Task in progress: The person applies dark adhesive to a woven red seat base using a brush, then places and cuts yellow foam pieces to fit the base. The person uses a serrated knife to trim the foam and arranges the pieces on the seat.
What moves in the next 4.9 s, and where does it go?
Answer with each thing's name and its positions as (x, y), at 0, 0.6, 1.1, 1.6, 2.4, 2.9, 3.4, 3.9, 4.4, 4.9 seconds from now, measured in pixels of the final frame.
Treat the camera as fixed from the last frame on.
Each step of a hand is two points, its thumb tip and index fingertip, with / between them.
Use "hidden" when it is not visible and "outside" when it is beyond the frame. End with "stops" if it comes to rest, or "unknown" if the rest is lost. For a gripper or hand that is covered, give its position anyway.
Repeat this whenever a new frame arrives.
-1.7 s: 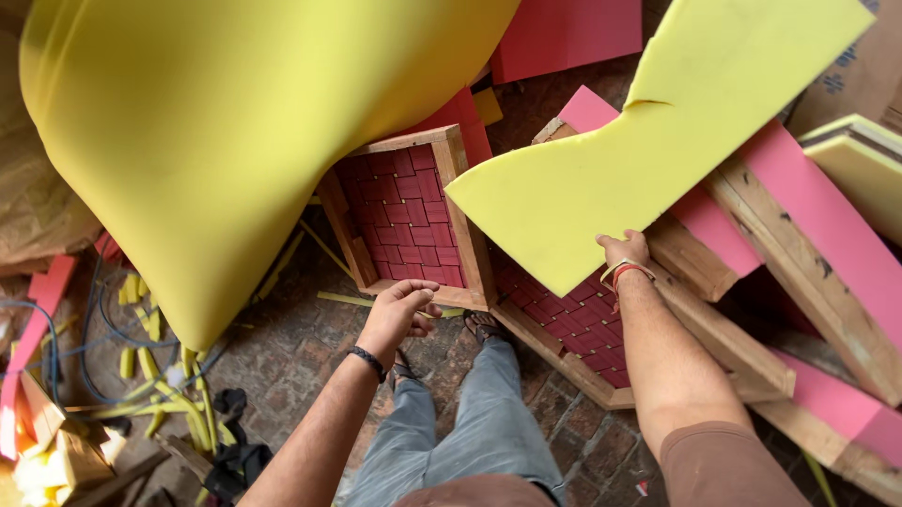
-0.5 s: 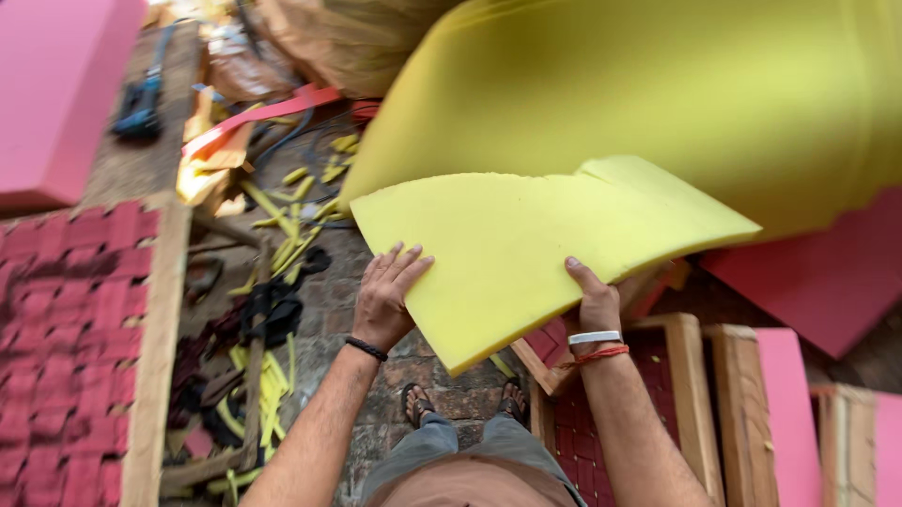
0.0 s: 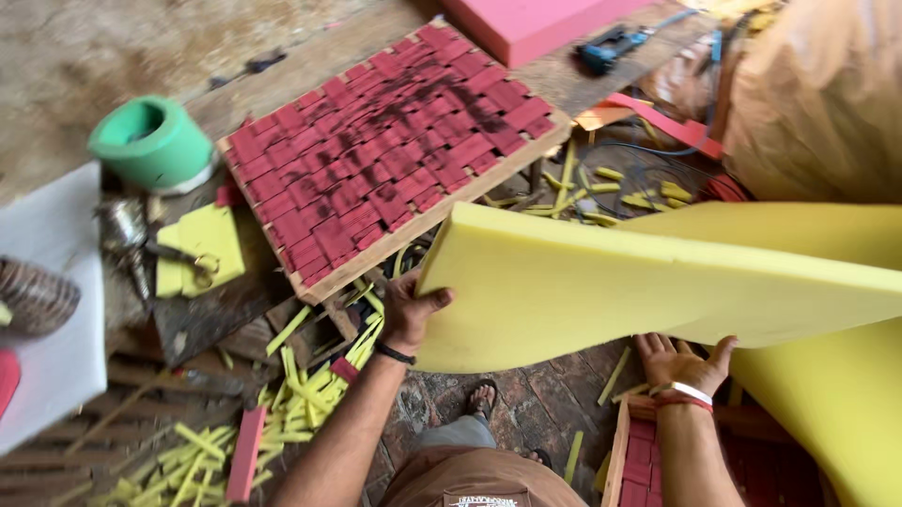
large yellow foam sheet: (634, 289) (476, 142) (439, 142) (443, 159) (447, 145) (456, 161) (439, 160) (427, 161) (429, 171) (429, 171)
left hand: (449, 292)/(444, 293) (336, 270)/(336, 258) (316, 270)/(313, 268) (302, 289)/(293, 287) (326, 285)/(318, 286) (423, 226)/(393, 210) (431, 216)/(399, 199) (388, 266)/(357, 253) (269, 312)/(257, 312) (269, 240)/(241, 234)
right hand: (732, 338)/(671, 338) (622, 157)/(610, 141) (552, 152)/(545, 148) (543, 183)/(537, 184) (552, 159)/(546, 159) (537, 179)/(536, 180) (499, 177)/(501, 168) (458, 193)/(463, 161) (367, 278)/(355, 240) (382, 277)/(368, 237)

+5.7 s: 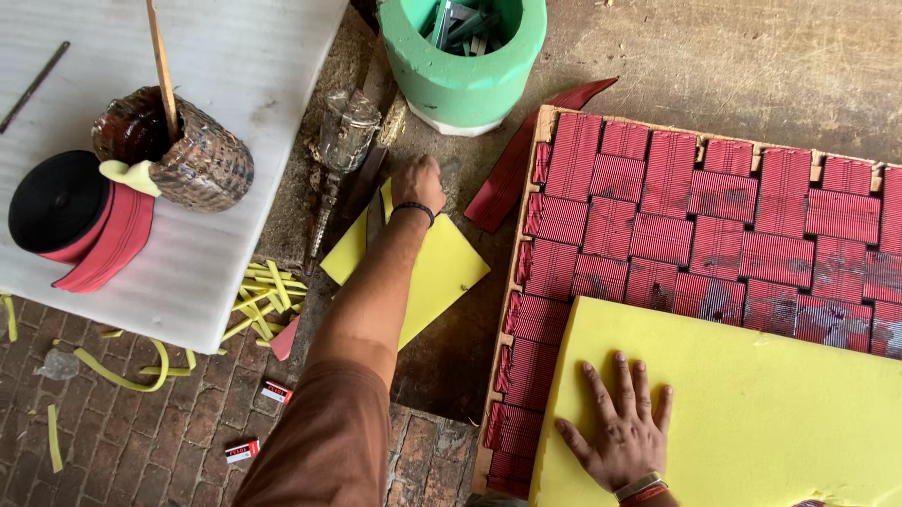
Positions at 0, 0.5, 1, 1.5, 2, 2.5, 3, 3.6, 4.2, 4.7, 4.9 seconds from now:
long serrated knife blade: (445, 197) (466, 186) (504, 143) (824, 396) outside outside outside outside outside outside (809, 403)
left hand: (434, 187)/(430, 165) (451, 190)/(459, 178) (484, 78)/(489, 51) (694, 318)/(682, 283) (820, 391)/(825, 334) (809, 400)/(820, 344) (811, 392)/(818, 336) (801, 386)/(808, 331) (788, 402)/(788, 342) (596, 378)/(560, 342) (537, 377)/(475, 362)
right hand: (558, 423)/(588, 363) (558, 423)/(588, 363) (550, 408)/(576, 348) (763, 464)/(741, 442) (861, 422)/(890, 391) (841, 388)/(867, 354) (840, 468)/(868, 431) outside outside outside (772, 399)/(759, 364)

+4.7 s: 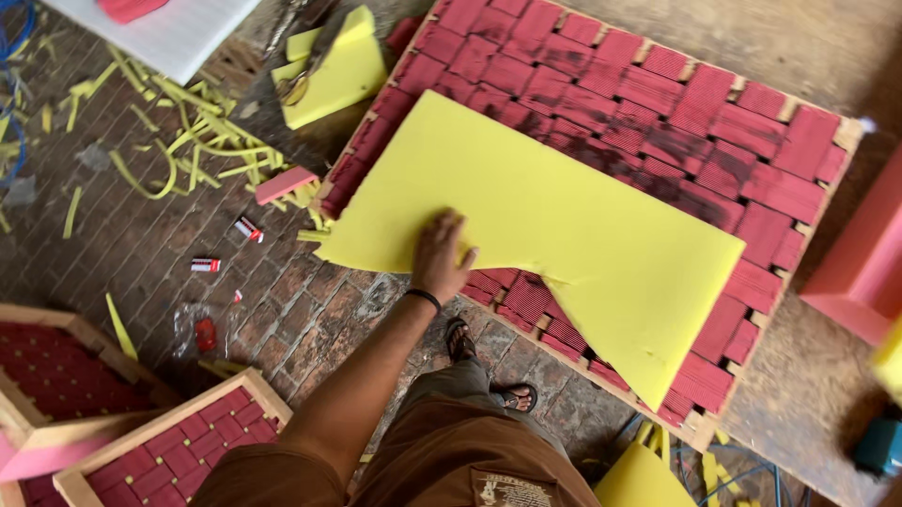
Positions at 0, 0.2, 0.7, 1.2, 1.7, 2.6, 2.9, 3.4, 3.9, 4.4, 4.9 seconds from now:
long serrated knife blade: (630, 237) (559, 188) (413, 204) (431, 213) (551, 281) (587, 315) (578, 311) (645, 304) (479, 180) (492, 128) (503, 129)
wide yellow foam rectangle: (889, 359) hidden hidden hidden outside stops
narrow yellow foam triangle: hidden hidden hidden hidden (614, 343) (592, 337) (582, 332) (458, 318) (427, 311) (394, 293) (214, 264)
wide yellow foam triangle: hidden hidden hidden hidden hidden hidden hidden hidden (409, 213) (403, 227) (246, 251)
left hand: (479, 249)/(462, 215) (432, 234)/(388, 205) (451, 253)/(408, 223) (465, 259)/(423, 233) (467, 251)/(422, 225) (532, 287)/(529, 291) (525, 284)/(527, 292) (406, 283)/(405, 286) (356, 242)/(347, 247) (323, 227)/(326, 235) (220, 261)/(194, 266)
right hand: (882, 297)/(895, 281) (584, 264)/(583, 234) (463, 237)/(449, 215) (494, 262)/(485, 232) (630, 327)/(609, 305) (639, 355)/(622, 323) (643, 358)/(623, 329) (714, 383)/(711, 349) (537, 253)/(540, 248) (514, 192)/(516, 192) (517, 200)/(516, 200)

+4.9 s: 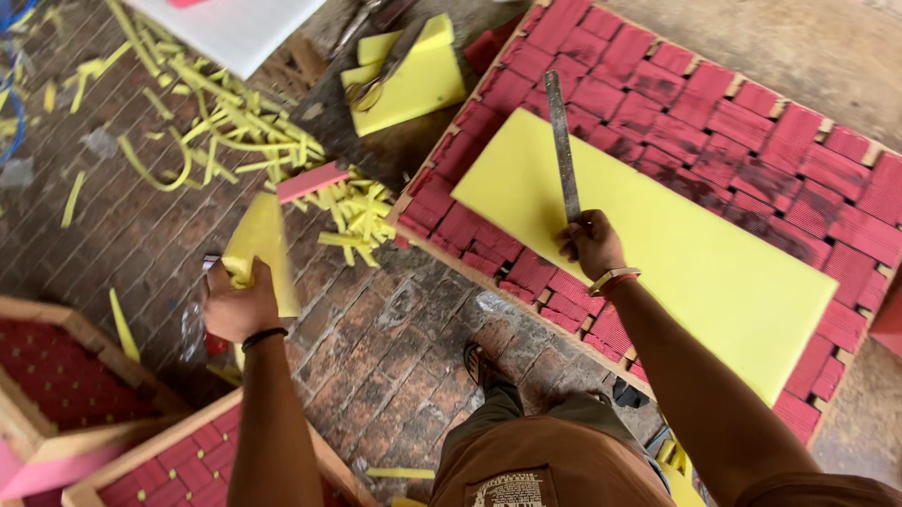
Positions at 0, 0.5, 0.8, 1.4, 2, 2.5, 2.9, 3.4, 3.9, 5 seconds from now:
long serrated knife blade: (562, 148) outside outside outside (769, 159) (744, 164) (676, 171) (652, 173) (753, 221) (626, 267)
wide yellow foam rectangle: outside outside outside (780, 115) (643, 117) (635, 115) (628, 126) (619, 128) (622, 115) (622, 115)
narrow yellow foam triangle: (242, 265) (375, 313) (375, 313) (375, 313) hidden hidden hidden hidden hidden hidden
wide yellow foam triangle: (265, 251) (201, 266) stops
left hand: (259, 264)/(231, 268) (579, 259)/(583, 234) (658, 301)/(665, 283) (558, 133)/(559, 138) (539, 129)/(537, 116) (538, 141)/(538, 121) (544, 164)/(562, 124) (623, 199)/(636, 144) (631, 212)/(654, 162) (641, 212)/(664, 164)
right hand: (571, 220)/(569, 219) (806, 373)/(801, 371) outside/(900, 419) (830, 161)/(844, 126) (683, 215)/(693, 218) (674, 222)/(723, 203) (649, 229)/(712, 212) (633, 224)/(687, 214) (672, 275)/(680, 272) (603, 305)/(619, 287)

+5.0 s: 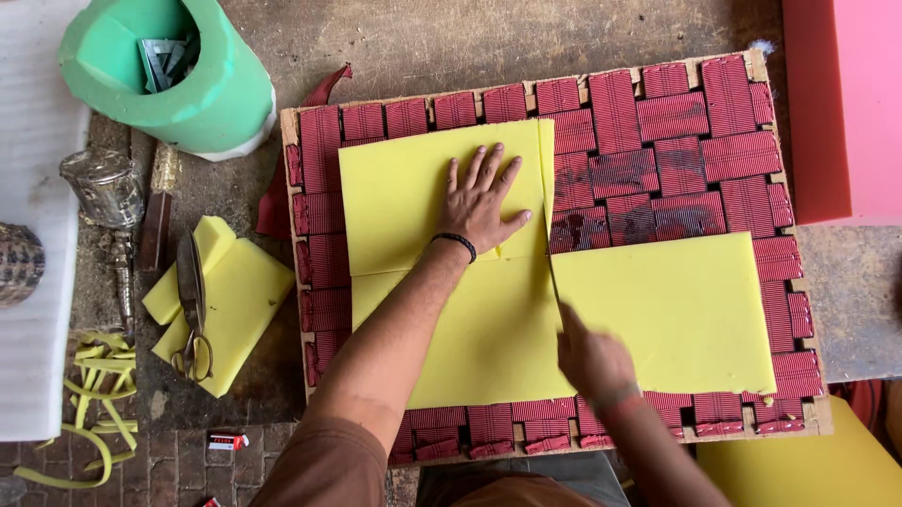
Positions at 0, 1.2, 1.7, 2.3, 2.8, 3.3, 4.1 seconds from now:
long serrated knife blade: (552, 275) outside (396, 160) (392, 165) (610, 137) (449, 110) hidden
tapered yellow foam strip: (547, 169) outside outside stops
thin yellow foam strip: hidden hidden hidden hidden (457, 149) (442, 146) outside
left hand: (527, 215)/(514, 158) (474, 210)/(432, 166) (444, 201)/(389, 174) (441, 206)/(385, 178) (429, 207)/(375, 179) (431, 204)/(377, 176) (432, 196)/(387, 160)
right hand: (559, 328)/(560, 296) (624, 10)/(600, 31) (469, 154)/(461, 149) (486, 159)/(462, 150) (698, 124)/(686, 122) (506, 127)/(522, 125) outside

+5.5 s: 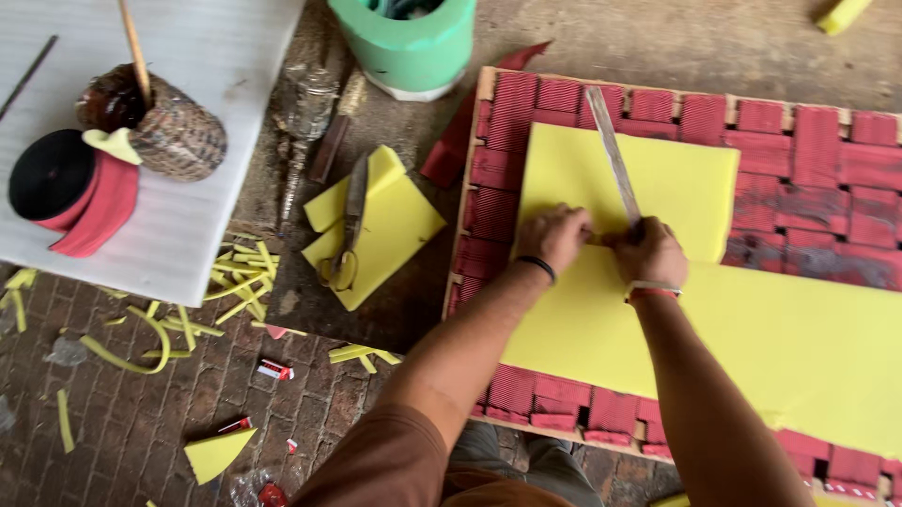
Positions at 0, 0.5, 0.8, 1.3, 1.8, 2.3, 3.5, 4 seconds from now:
long serrated knife blade: (615, 158) (400, 170) (420, 182) outside hidden hidden (658, 84) (696, 143)
small yellow foam rectangle: (381, 239) (381, 239) (376, 252) (778, 238) (801, 208) (747, 176) (693, 204) (692, 210)
left hand: (589, 228)/(589, 223) (382, 243)/(356, 230) (375, 242)/(366, 243) (455, 221)/(454, 214) (681, 219)/(667, 212) (653, 240)/(652, 260) (676, 247)/(672, 218) (699, 227)/(670, 176)
right hand: (606, 239)/(636, 240) (447, 231)/(453, 216) (421, 243)/(446, 235) (846, 293)/(888, 288) (837, 220)/(862, 215) (771, 129)/(782, 100) (694, 149)/(699, 128) (764, 158)/(757, 157)

